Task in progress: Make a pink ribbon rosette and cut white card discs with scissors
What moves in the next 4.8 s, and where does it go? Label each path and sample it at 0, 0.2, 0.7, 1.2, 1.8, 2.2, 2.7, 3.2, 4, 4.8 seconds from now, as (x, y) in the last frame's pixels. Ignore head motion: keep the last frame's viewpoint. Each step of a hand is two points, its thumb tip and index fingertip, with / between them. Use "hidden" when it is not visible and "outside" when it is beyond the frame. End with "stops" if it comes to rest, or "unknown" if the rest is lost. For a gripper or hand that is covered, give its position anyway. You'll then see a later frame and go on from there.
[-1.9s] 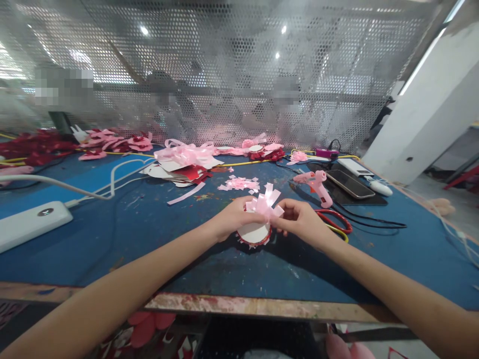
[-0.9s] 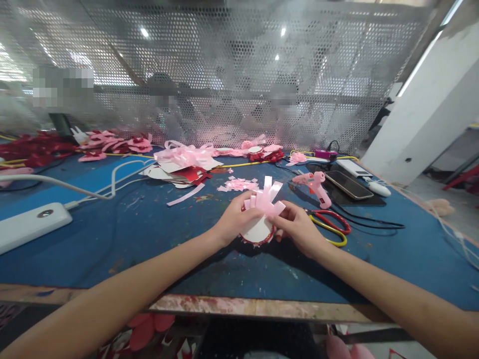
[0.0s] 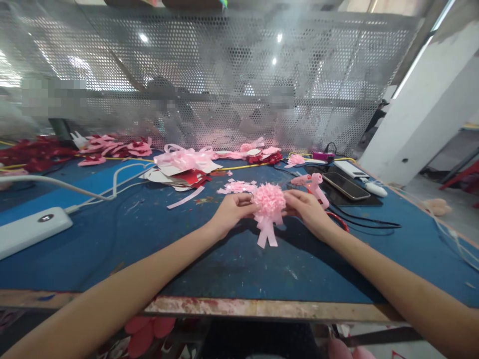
pink ribbon rosette: (269, 204) (267, 205) (268, 207) (268, 209) (266, 209) (270, 205) (272, 204) (248, 187) (264, 193) (245, 198)
left hand: (265, 208)/(262, 205) (260, 196)/(262, 200) (249, 187)/(277, 211) unknown
right hand: (282, 197)/(277, 196) (277, 205)/(276, 204) (277, 206)/(276, 206) (277, 207)/(275, 208) (275, 210)/(275, 209) (278, 204)/(281, 206) (281, 201)/(283, 203) (290, 190)/(291, 199) (282, 198)/(279, 203) (275, 208)/(280, 215)

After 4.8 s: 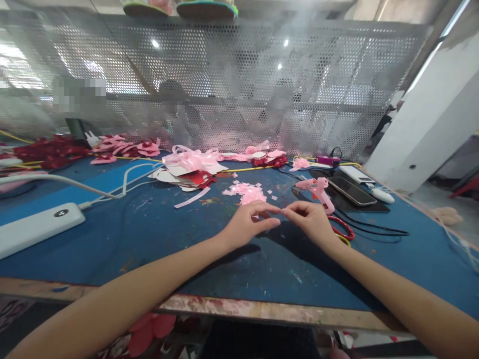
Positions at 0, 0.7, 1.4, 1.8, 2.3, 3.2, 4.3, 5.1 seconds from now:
left hand: (278, 218)/(279, 214) (283, 235)/(276, 228) (282, 234)/(275, 229) (282, 236)/(274, 230) (282, 233)/(274, 228) (283, 243)/(274, 239) (286, 271)/(268, 286) (283, 286)/(270, 286)
right hand: (281, 211)/(286, 218) (276, 227)/(285, 231) (276, 227)/(287, 231) (276, 228)/(288, 231) (276, 226)/(287, 230) (277, 238)/(287, 239) (274, 278)/(284, 258) (275, 279)/(283, 257)

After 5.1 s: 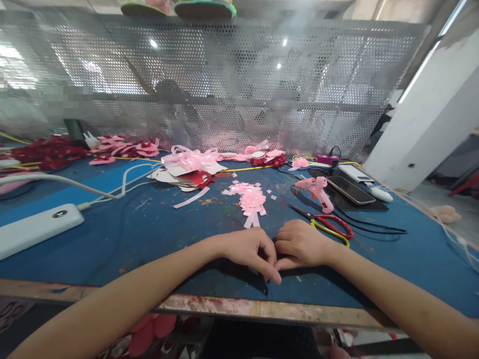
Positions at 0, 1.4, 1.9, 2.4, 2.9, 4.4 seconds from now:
pink ribbon rosette: (252, 203) (269, 202) (269, 194) (261, 130) (261, 149) (258, 150)
left hand: (282, 285)/(269, 285) (264, 210)/(255, 198) (254, 187)/(253, 193) (260, 209)/(262, 213) (261, 223)/(264, 223) (261, 225)/(263, 224)
right hand: (274, 278)/(282, 257) (283, 204)/(281, 204) (279, 196)/(286, 203) (257, 132)/(257, 139) (258, 155)/(260, 154) (225, 155)/(229, 153)

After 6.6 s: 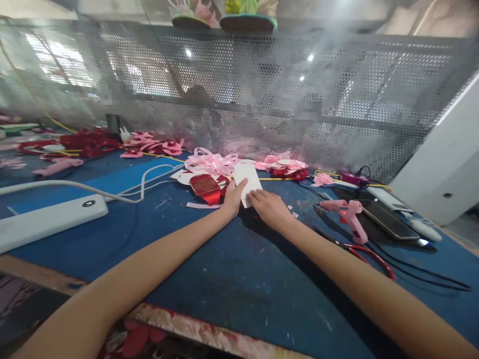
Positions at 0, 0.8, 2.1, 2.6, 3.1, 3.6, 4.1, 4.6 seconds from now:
white card with red printed side: (248, 183) (298, 242) (293, 243) (299, 236) (287, 231) (261, 237) (274, 236) (264, 202)
white card with rounded slotted end: (245, 168) (300, 240) (298, 238) (308, 230) (299, 223) (317, 268) stops
red and yellow handled scissors: (363, 256) (363, 256) (363, 256) (363, 256) (363, 256) (357, 255) (363, 237) (347, 245)
red and white card offcut: (205, 186) hidden (203, 177) (209, 177) stops
right hand: (255, 202)/(248, 201) (301, 231)/(299, 231) (300, 236)/(297, 234) (308, 229)/(306, 231) (335, 219)/(334, 226) (359, 258)/(365, 256) (339, 228)/(351, 227) (326, 237)/(337, 236)

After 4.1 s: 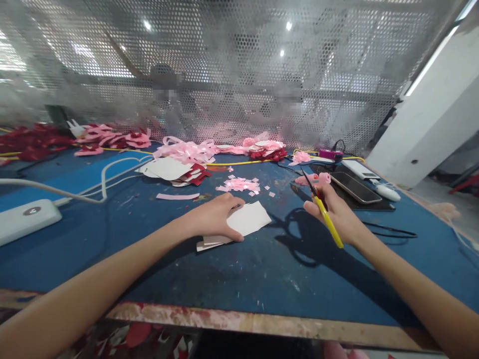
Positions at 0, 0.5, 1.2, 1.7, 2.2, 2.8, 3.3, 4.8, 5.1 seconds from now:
white card with red printed side: (243, 220) (231, 188) (272, 196) (261, 200) (254, 187) (261, 194) (260, 197) (263, 209) (263, 209)
red and yellow handled scissors: (322, 209) (309, 219) (323, 208) (317, 216) (307, 233) (304, 238) (306, 240) (311, 244) (310, 243)
left hand: (241, 241)/(245, 207) (221, 180)/(226, 186) (277, 299)/(283, 308) (263, 207)/(261, 232) (266, 194)/(262, 221) (265, 205)/(264, 213) (277, 202)/(263, 224) (293, 219)/(280, 246) (288, 219)/(290, 234)
right hand: (301, 204)/(313, 201) (290, 214)/(302, 211) (295, 207)/(312, 200) (289, 212)/(298, 206) (294, 225)/(283, 224) (292, 233)/(288, 229) (292, 220)/(300, 243) (306, 223)/(296, 255) (305, 220)/(301, 260)

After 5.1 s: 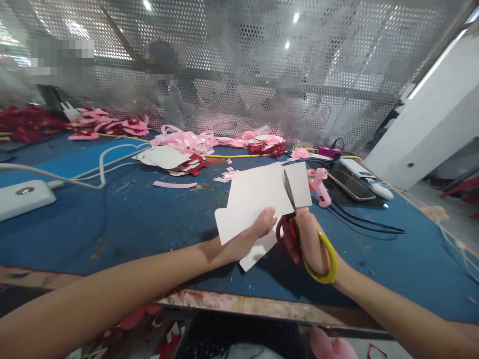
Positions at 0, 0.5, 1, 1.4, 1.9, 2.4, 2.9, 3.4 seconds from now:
white card with red printed side: (258, 197) (259, 207) (253, 195) (250, 193) (252, 193) (252, 191) (257, 198) (252, 194)
red and yellow handled scissors: (302, 229) (312, 228) (303, 218) (296, 211) stops
left hand: (282, 208)/(283, 223) (286, 219)/(283, 238) (274, 203)/(262, 230) (267, 202)/(260, 225) (268, 202)/(262, 224) (267, 200)/(254, 228) (272, 206)/(254, 237) (268, 203)/(251, 233)
right hand: (298, 209)/(292, 248) (302, 203)/(277, 228) unknown

